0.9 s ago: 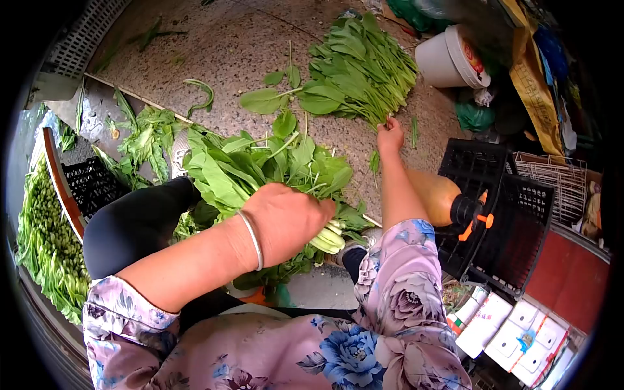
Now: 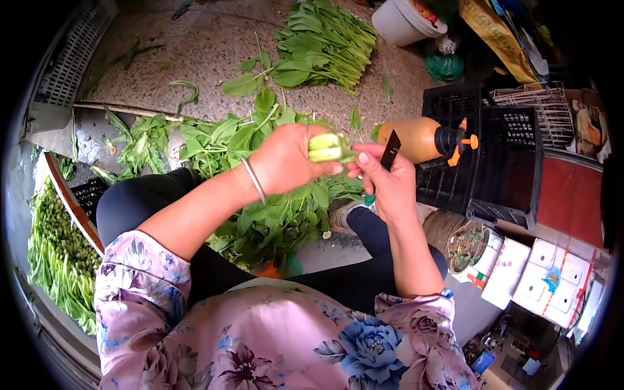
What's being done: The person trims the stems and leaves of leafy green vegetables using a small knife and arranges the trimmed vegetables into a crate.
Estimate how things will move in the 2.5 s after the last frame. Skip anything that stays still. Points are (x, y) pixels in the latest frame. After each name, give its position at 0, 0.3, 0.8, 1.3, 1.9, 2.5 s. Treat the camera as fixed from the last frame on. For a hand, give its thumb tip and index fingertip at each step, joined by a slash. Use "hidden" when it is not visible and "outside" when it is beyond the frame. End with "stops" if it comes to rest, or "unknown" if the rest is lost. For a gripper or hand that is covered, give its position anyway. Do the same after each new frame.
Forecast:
bunch of leafy greens: (307, 175) (306, 175) (297, 185) (305, 184) (250, 138) (260, 152)
small green-handled knife: (382, 168) (370, 168) (368, 172) (370, 161) (460, 176) (347, 227)
single long-stemmed green leaf: hidden hidden hidden (322, 168) (369, 153) hidden
left hand: (339, 173)/(337, 151) (346, 160)/(346, 150) (343, 161)/(351, 144) (325, 117)/(338, 118) (218, 49)/(232, 46) (235, 62)/(255, 63)
right hand: (361, 155)/(354, 148) (379, 147)/(353, 133) (376, 151)/(353, 145) (379, 129)/(356, 116) (487, 164)/(470, 136) (324, 200)/(312, 197)

